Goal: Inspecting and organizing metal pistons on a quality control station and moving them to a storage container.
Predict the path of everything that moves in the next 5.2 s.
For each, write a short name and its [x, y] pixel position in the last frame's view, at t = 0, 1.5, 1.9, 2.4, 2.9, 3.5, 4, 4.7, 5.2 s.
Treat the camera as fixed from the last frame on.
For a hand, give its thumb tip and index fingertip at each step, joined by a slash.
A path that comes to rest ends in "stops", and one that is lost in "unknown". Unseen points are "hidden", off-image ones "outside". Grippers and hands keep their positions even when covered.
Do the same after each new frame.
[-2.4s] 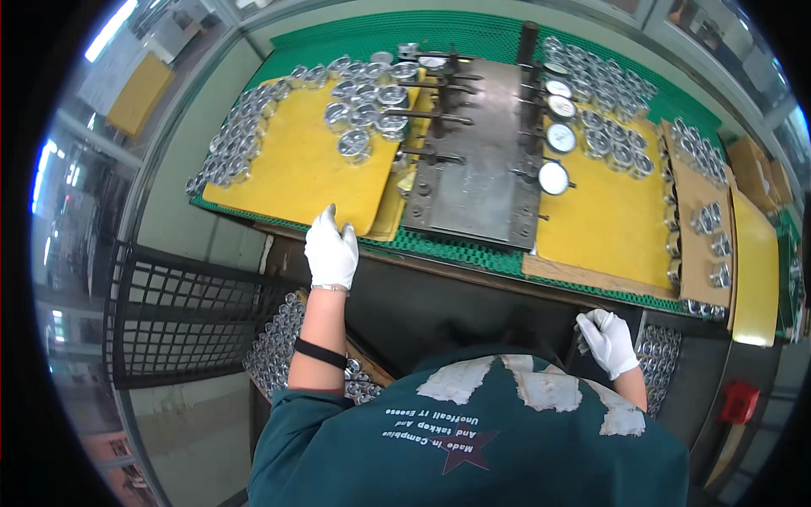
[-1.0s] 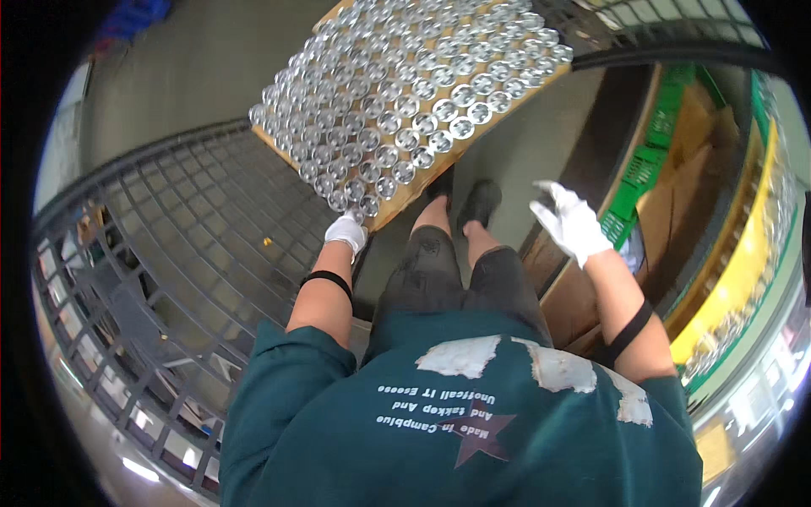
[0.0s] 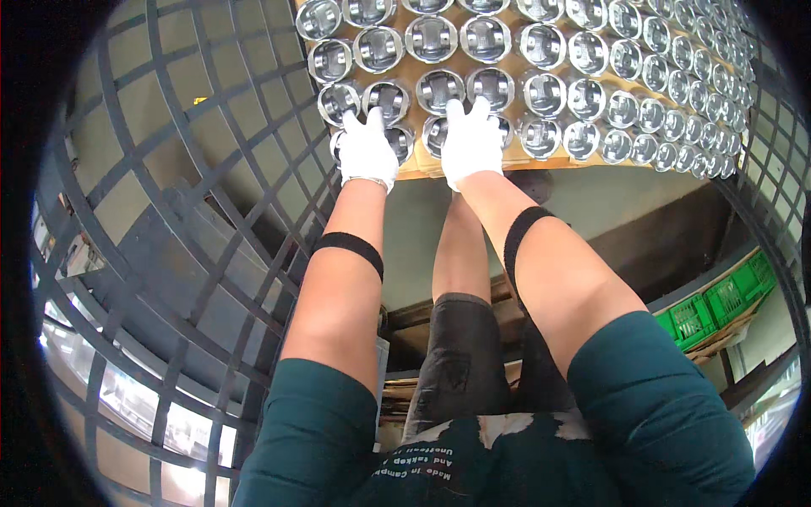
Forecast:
first bunch of silver pistons: [367, 124] [708, 491] [697, 468] [703, 490] stops
second bunch of silver pistons: [465, 114] [687, 436] [687, 442] hidden hidden hidden hidden [688, 476] [688, 476]
third bunch of silver pistons: [563, 117] [563, 117] [563, 117] [563, 117] [563, 117] [538, 116] [472, 197] [779, 277] [717, 448]
fourth bunch of silver pistons: [634, 129] [634, 129] [634, 129] [634, 129] [634, 129] [614, 127] [634, 292] [661, 493] [661, 466]
left hand: [379, 139]/[371, 111] [705, 488]/[707, 484] [691, 459]/[693, 453] unknown
right hand: [456, 143]/[456, 111] [695, 444]/[690, 439] [695, 451]/[692, 448] unknown

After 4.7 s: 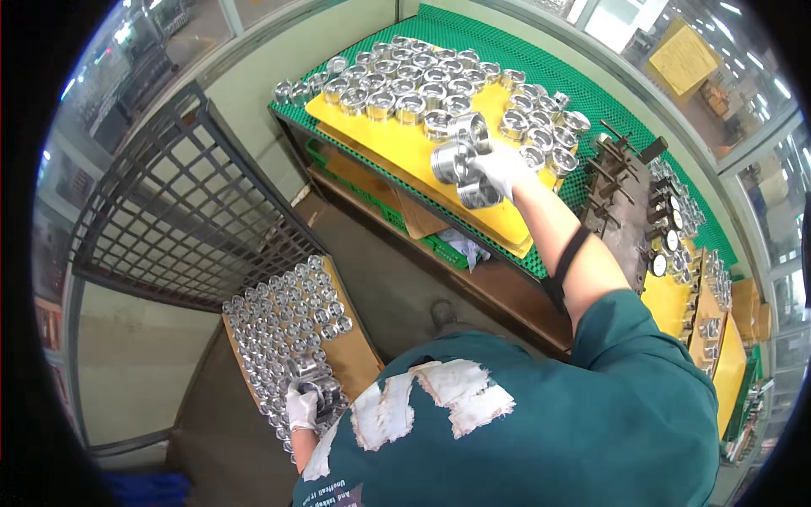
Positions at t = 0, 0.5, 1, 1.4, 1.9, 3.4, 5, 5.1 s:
third bunch of silver pistons: [313, 384] [350, 319] [436, 198] hidden hidden hidden hidden hidden
fourth bunch of silver pistons: [465, 160] [474, 149] stops
silver metal piston: hidden hidden hidden [517, 264] [526, 235] [674, 293] [576, 327] [574, 328]
silver metal piston: hidden hidden hidden [492, 218] [514, 182] stops
left hand: [312, 390]/[305, 380] [354, 333]/[342, 316] [443, 220]/[445, 200] [512, 257]/[523, 243] [523, 231]/[529, 222] [621, 268]/[618, 221] [470, 305]/[480, 297] [465, 305]/[474, 301]
right hand: [471, 165]/[470, 155] [467, 139]/[470, 140] [577, 216]/[578, 183] [615, 308]/[613, 289] [638, 293]/[632, 273] [684, 293]/[669, 276] [580, 344]/[569, 300] [578, 345]/[569, 300]

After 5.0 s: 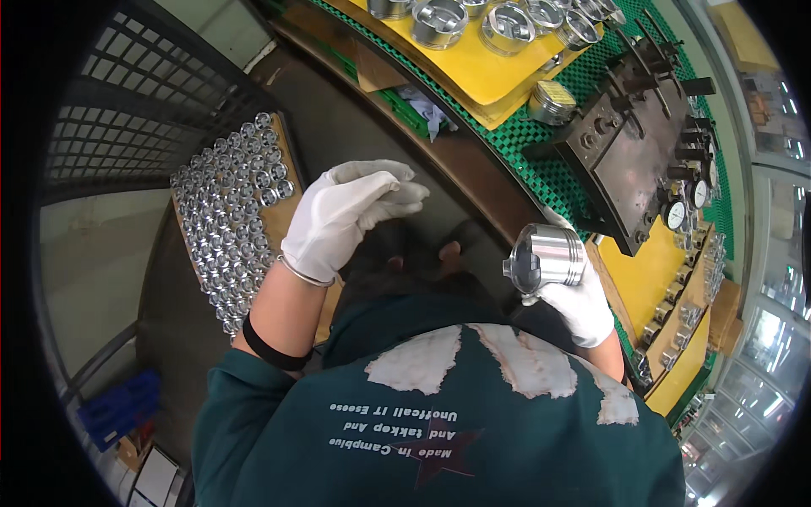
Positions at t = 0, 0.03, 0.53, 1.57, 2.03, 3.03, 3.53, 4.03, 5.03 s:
silver metal piston: [546, 257] [544, 258] [529, 262] [608, 238] [646, 161] [664, 161] [665, 160] [665, 160] [670, 342]
left hand: [383, 178]/[406, 169] [380, 176]/[400, 174] [333, 233]/[338, 187] [394, 207]/[409, 150] [606, 160]/[637, 129] [631, 165]/[675, 141] unknown
right hand: [544, 291]/[548, 212] [541, 291]/[547, 212] [516, 294]/[531, 216] [584, 275]/[618, 194] [622, 178]/[662, 148] [629, 206]/[636, 183] [632, 204]/[638, 182] [635, 202]/[640, 182] [674, 343]/[670, 342]

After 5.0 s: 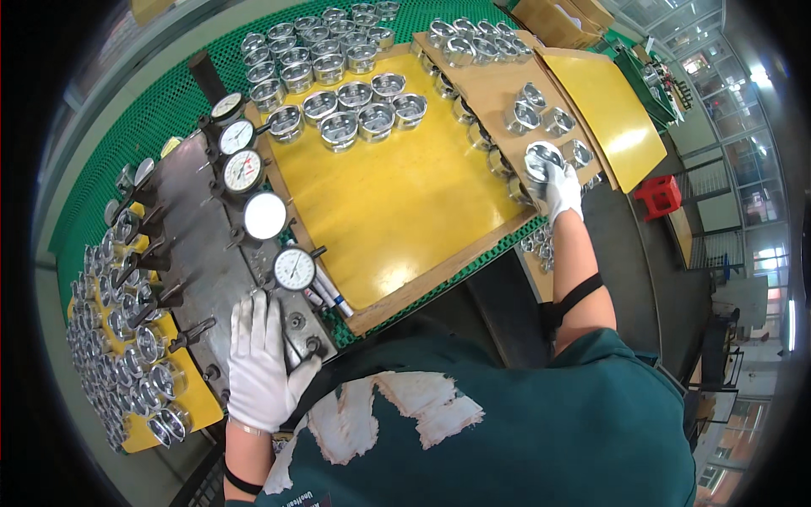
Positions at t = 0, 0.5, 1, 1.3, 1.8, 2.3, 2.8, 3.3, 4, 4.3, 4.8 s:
silver metal piston: [545, 165] [566, 161] [551, 164] [574, 155] stops
silver metal piston: [174, 425] [174, 425] [175, 419] [186, 430] [248, 354] [237, 310] [233, 299] [234, 298] [233, 296] [256, 345] [405, 63]
left hand: [305, 363]/[270, 301] [315, 407]/[292, 368] [188, 438]/[174, 427] [187, 438]/[187, 435] [230, 383]/[209, 359] [253, 336]/[213, 284] [247, 324]/[207, 273] [246, 325]/[205, 271] [244, 323]/[202, 271] [245, 362]/[217, 309] [180, 391]/[145, 376]
right hand: [549, 161]/[547, 159] [556, 155]/[564, 147] [542, 169]/[550, 151] [454, 174]/[459, 138] [271, 379]/[213, 313] [282, 366]/[274, 305] [274, 361]/[269, 296] [273, 358]/[269, 291] [275, 352]/[266, 289] [273, 361]/[262, 291] [414, 66]/[418, 66]

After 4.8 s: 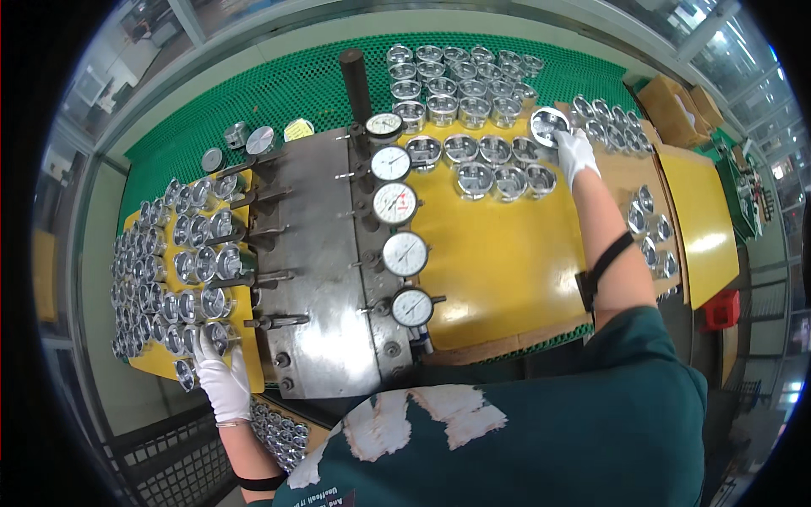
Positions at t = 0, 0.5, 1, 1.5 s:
left hand: [232, 351]/[201, 324] [254, 389]/[222, 364] [278, 409]/[250, 398] [406, 429]/[392, 422]
right hand: [557, 135]/[559, 134] [547, 127]/[548, 124] [602, 225]/[590, 201] [431, 412]/[430, 402]

